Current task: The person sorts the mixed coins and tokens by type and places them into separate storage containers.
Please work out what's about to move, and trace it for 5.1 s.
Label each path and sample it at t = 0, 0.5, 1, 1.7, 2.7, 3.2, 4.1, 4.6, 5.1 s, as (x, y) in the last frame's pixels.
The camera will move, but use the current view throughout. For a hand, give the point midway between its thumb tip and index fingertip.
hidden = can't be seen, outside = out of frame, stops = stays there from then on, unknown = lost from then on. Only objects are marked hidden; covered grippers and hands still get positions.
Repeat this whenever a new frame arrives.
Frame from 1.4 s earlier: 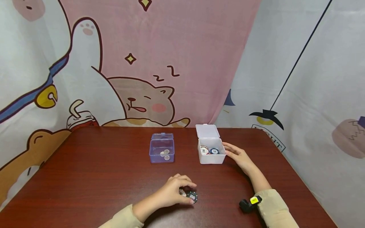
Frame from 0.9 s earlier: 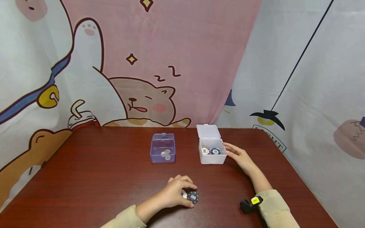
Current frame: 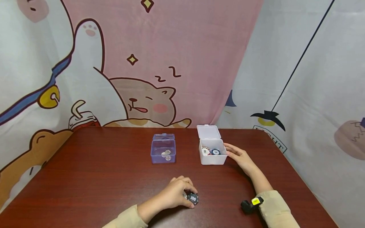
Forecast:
black poker chip: (193, 198) (194, 197) (197, 189) (202, 172) (209, 149) (209, 146) (209, 147) (216, 153) (216, 153)
left hand: (201, 202) (201, 199) (204, 191) (209, 173) (215, 149) (216, 146) (215, 147) (215, 146) (212, 147)

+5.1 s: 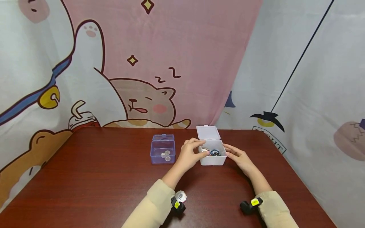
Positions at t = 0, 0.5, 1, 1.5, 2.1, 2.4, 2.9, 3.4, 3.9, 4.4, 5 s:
left hand: (211, 148) (207, 158) (203, 167) (196, 176) (190, 190) (189, 195) (188, 199) (187, 201) (187, 202) (186, 203) (190, 197)

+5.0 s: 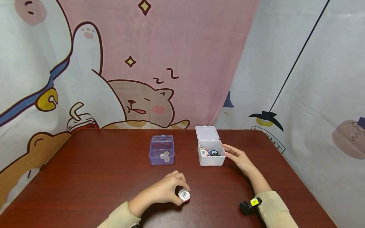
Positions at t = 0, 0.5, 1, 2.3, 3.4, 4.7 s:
white poker chip: (184, 195) (191, 188) (196, 177) (204, 148) (206, 147) (211, 151)
left hand: (189, 198) (196, 190) (202, 179) (211, 150) (212, 148) (212, 146)

